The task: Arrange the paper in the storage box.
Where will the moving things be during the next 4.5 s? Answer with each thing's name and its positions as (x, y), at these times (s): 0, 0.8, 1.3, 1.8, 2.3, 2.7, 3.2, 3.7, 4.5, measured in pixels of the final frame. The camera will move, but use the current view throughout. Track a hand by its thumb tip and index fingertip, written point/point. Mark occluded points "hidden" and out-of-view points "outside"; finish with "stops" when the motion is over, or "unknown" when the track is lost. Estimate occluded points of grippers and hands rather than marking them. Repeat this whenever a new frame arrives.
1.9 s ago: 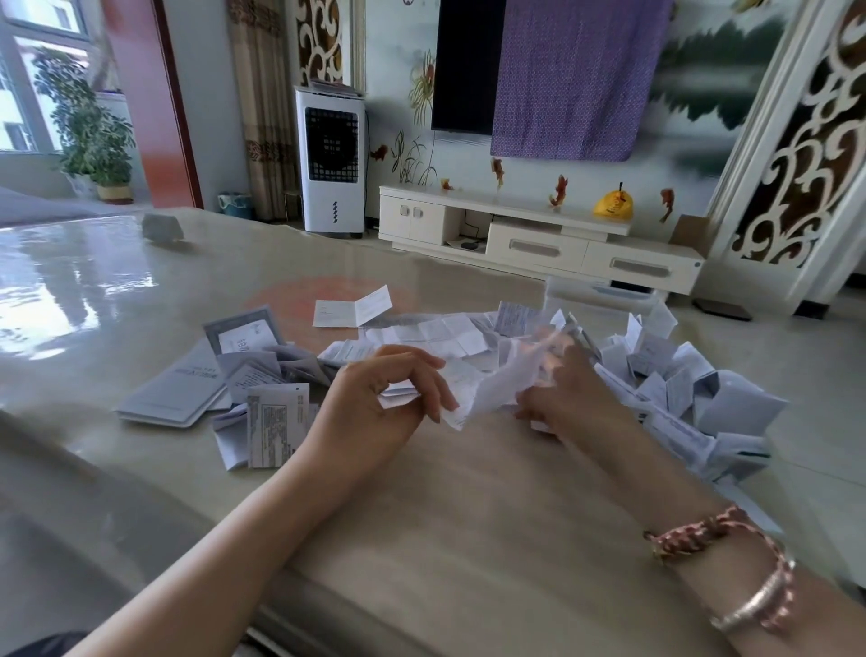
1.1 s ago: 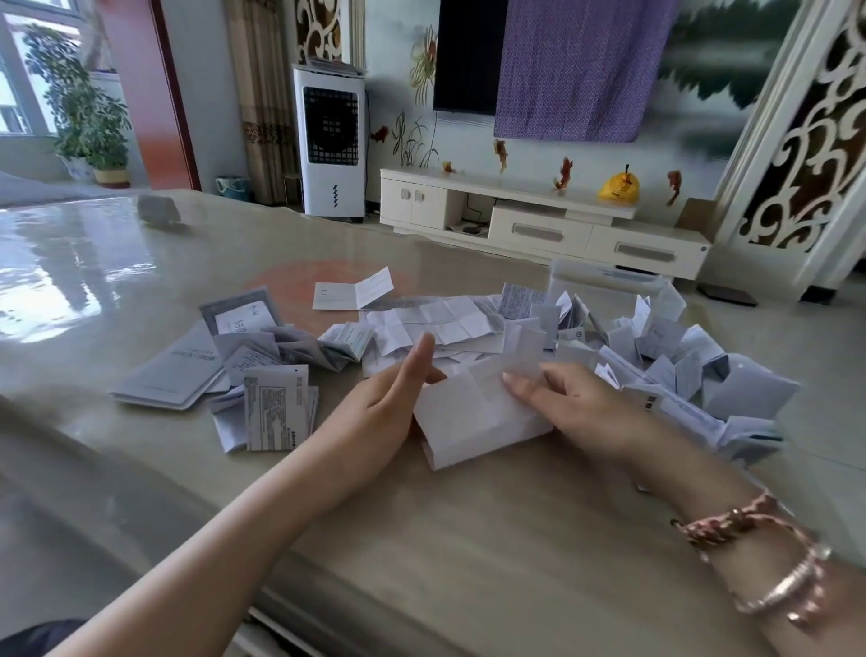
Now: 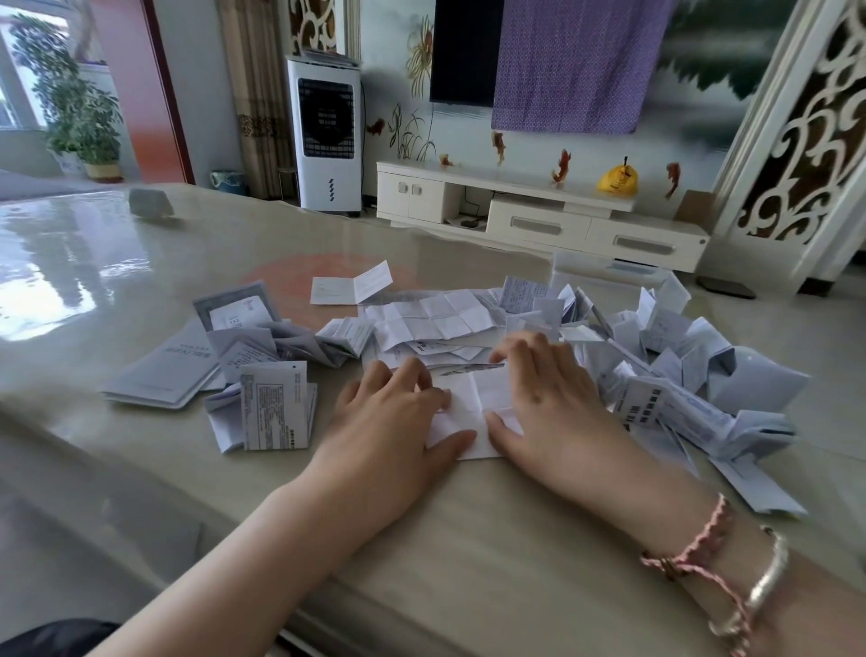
white creased paper sheet: (474, 413) (493, 402) (474, 411) (470, 415) (468, 412) (481, 413) (474, 418) (450, 408) (454, 417)
left hand: (477, 421)/(462, 388) (487, 416)/(464, 428) (440, 391)/(434, 393) (427, 381)/(427, 371) (430, 386)/(440, 369) (462, 403)/(442, 387) (444, 394)/(445, 374) (413, 396)/(428, 383) (429, 395)/(431, 385)
right hand: (485, 409)/(493, 359) (514, 419)/(486, 413) (495, 382)/(532, 413) (487, 377)/(512, 393) (452, 407)/(477, 356) (532, 409)/(501, 374) (509, 433)/(461, 406) (453, 404)/(453, 368) (490, 408)/(493, 376)

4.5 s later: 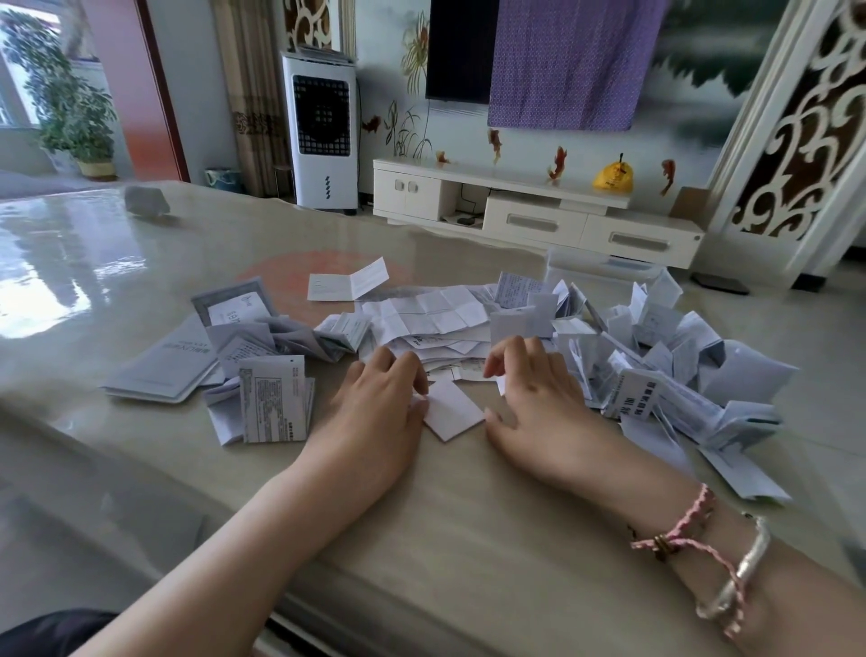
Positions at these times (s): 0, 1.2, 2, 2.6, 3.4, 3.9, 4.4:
white creased paper sheet: (449, 409) (509, 368) (512, 372) hidden hidden hidden hidden
creased leaflet with faint print: (432, 313) (426, 307) (459, 336) (463, 343) (460, 420) stops
left hand: (425, 388)/(427, 378) (443, 342)/(432, 322) (433, 356)/(453, 329) (403, 372)/(427, 376) (433, 400)/(420, 373) (432, 390)/(416, 378) (436, 393)/(458, 389)
right hand: (485, 400)/(487, 369) (525, 369)/(503, 347) (519, 333)/(529, 283) (497, 356)/(487, 346) (474, 394)/(481, 379) (486, 384)/(479, 356) (462, 405)/(481, 358)

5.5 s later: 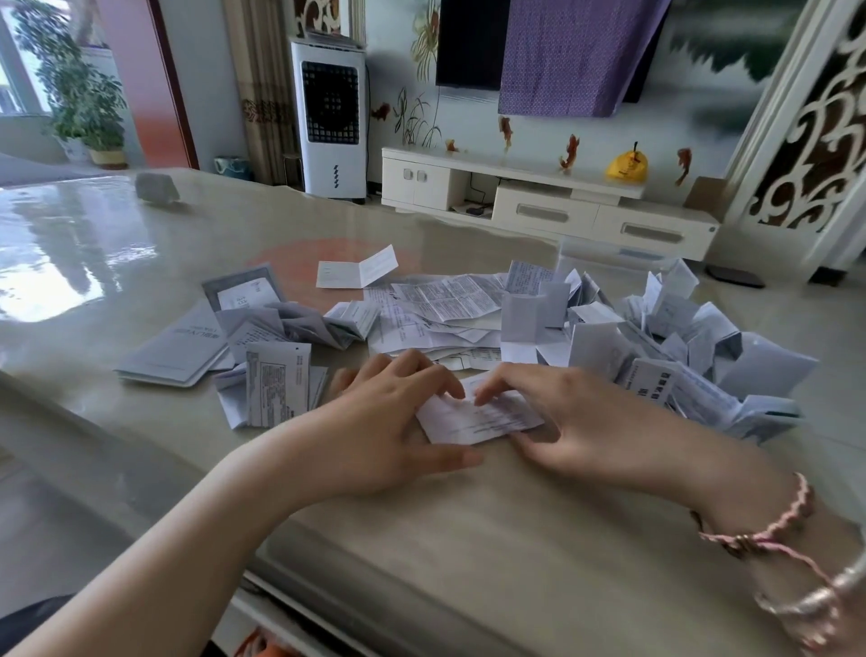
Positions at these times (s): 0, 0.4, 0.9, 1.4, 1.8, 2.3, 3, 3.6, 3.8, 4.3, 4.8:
creased leaflet with faint print: (476, 413) (473, 392) (464, 392) (462, 392) (468, 387) (474, 388) (462, 392) (444, 397) (446, 398) stops
left hand: (497, 464)/(472, 396) (462, 377)/(445, 395) (443, 377)/(442, 368) (437, 369)/(440, 362) (439, 371)/(451, 356) (447, 380)/(459, 364) (425, 391)/(462, 381) (420, 388)/(433, 355) (437, 393)/(439, 371) (442, 390)/(436, 369) (441, 386)/(436, 362)
right hand: (510, 426)/(472, 403) (490, 382)/(487, 386) (468, 369)/(482, 358) (476, 360)/(480, 352) (458, 389)/(487, 354) (521, 375)/(510, 352) (501, 396)/(466, 394) (448, 386)/(444, 366) (446, 385)/(442, 358) (446, 379)/(450, 358) (446, 398)/(479, 371)

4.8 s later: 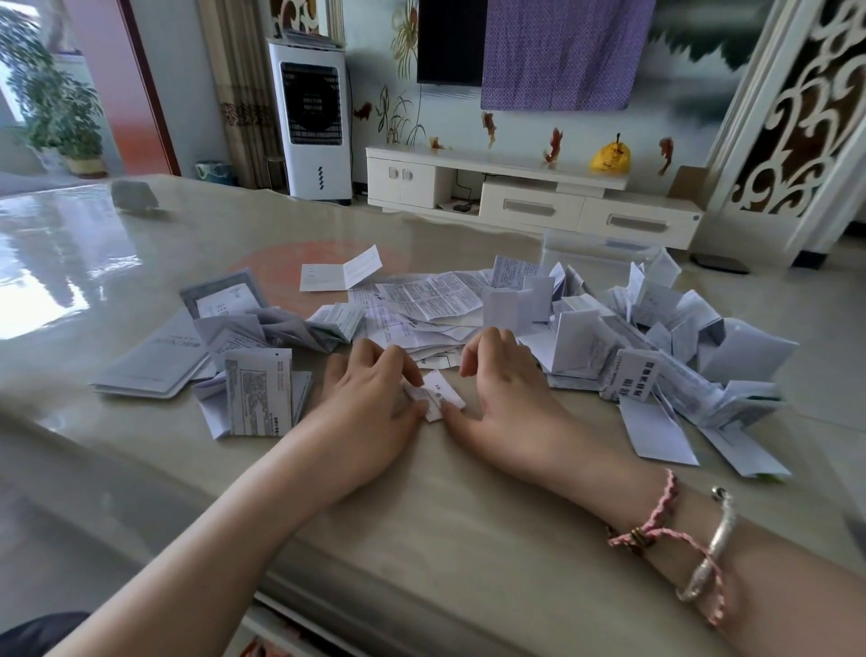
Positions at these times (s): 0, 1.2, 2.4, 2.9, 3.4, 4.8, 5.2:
creased leaflet with faint print: (437, 394) (502, 402) (502, 402) hidden hidden hidden hidden
densely printed leaflet: (432, 295) (424, 295) (426, 326) (447, 388) (445, 394) (451, 395) (443, 395)
left hand: (427, 385)/(421, 361) (439, 328)/(441, 317) (424, 347)/(411, 293) (413, 413)/(421, 373) (432, 393)/(405, 363) (449, 403)/(429, 410) (420, 385)/(409, 372)
right hand: (432, 397)/(464, 368) (498, 329)/(466, 327) (473, 333)/(440, 318) (483, 398)/(451, 391) (461, 365)/(485, 375) (481, 389)/(464, 392) (457, 378)/(463, 362)

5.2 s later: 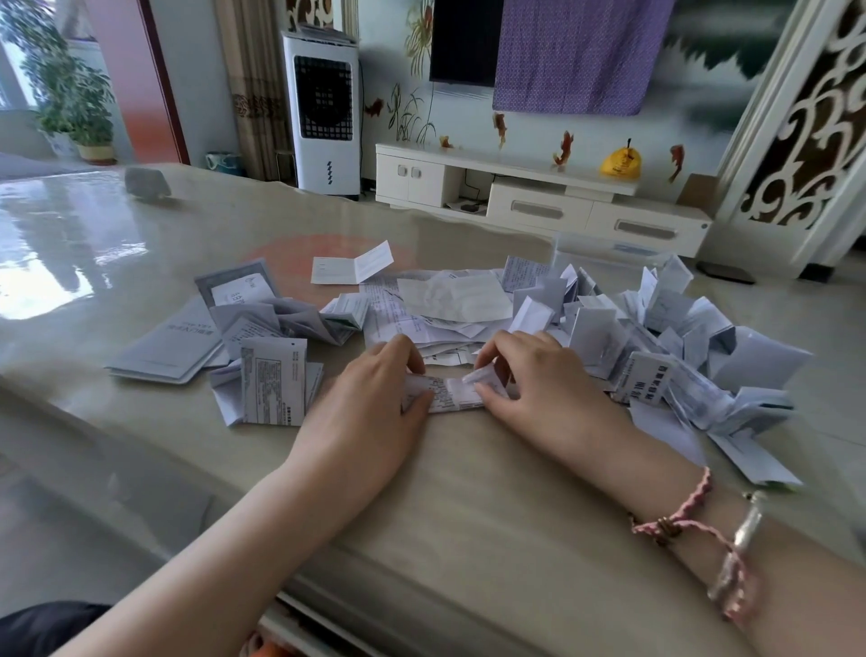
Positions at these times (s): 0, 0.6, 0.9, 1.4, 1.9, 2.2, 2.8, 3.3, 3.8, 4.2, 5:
densely printed leaflet: (453, 392) (452, 393) (460, 394) (462, 395) (448, 398) (450, 394) (435, 405) (442, 406) (441, 405) (444, 388) hidden
left hand: (432, 381)/(422, 367) (435, 377)/(417, 365) (432, 380)/(434, 372) (438, 381)/(435, 380) (426, 388)/(436, 372) (427, 392)/(437, 381) (410, 381)/(419, 368) (422, 393)/(426, 386) (413, 390)/(419, 382) (418, 359)/(433, 355) (447, 329)/(449, 314)
right hand: (469, 375)/(475, 359) (456, 385)/(474, 349) (502, 388)/(478, 362) (484, 397)/(460, 381) (487, 394)/(466, 395) (468, 385)/(451, 366) (437, 401)/(430, 384) (431, 414)/(447, 378) (424, 433)/(433, 394) (478, 404)/(463, 406) (534, 345)/(526, 343)

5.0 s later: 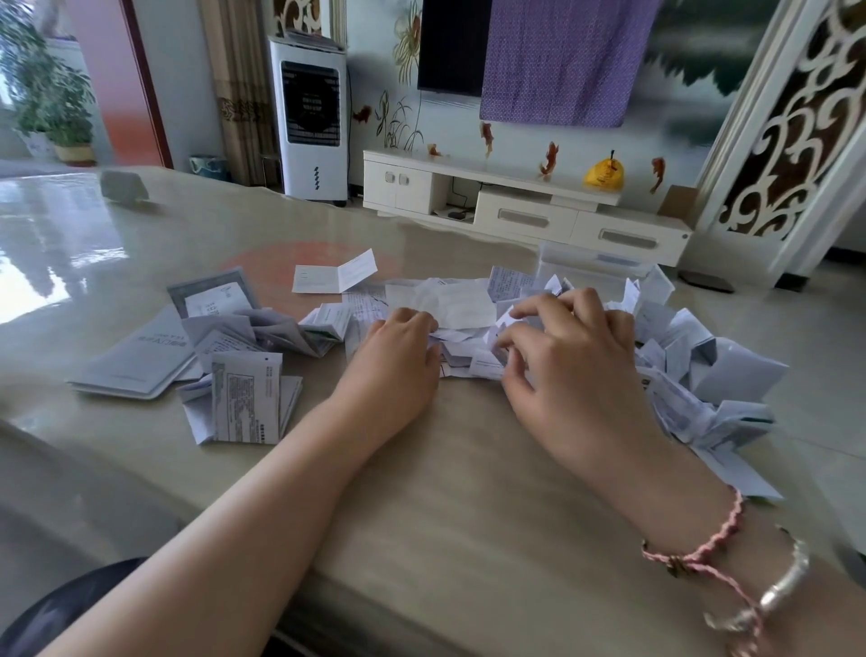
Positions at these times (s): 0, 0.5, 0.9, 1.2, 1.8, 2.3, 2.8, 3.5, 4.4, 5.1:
off-white thin paper sheet: (442, 302) (444, 313) (422, 320) (415, 319) (373, 322) stops
plain white paper slip: hidden hidden hidden hidden (465, 348) (446, 410) (458, 425) (451, 408) (451, 412) (456, 416)
left hand: (431, 341)/(433, 325) (395, 348)/(421, 315) (422, 357)/(431, 355) (452, 338)/(413, 400) (445, 356)/(434, 343) (428, 402)/(417, 362) (443, 416)/(454, 405) (433, 387)/(414, 403) (437, 392)/(420, 372) (389, 421)/(433, 390)
right hand: (518, 359)/(509, 356) (471, 380)/(454, 370) (452, 394)/(425, 381) (472, 384)/(448, 367) (522, 352)/(514, 350) (477, 399)/(484, 389) (453, 443)/(447, 412) (470, 385)/(491, 405) (423, 408)/(460, 364) (508, 413)/(471, 380)

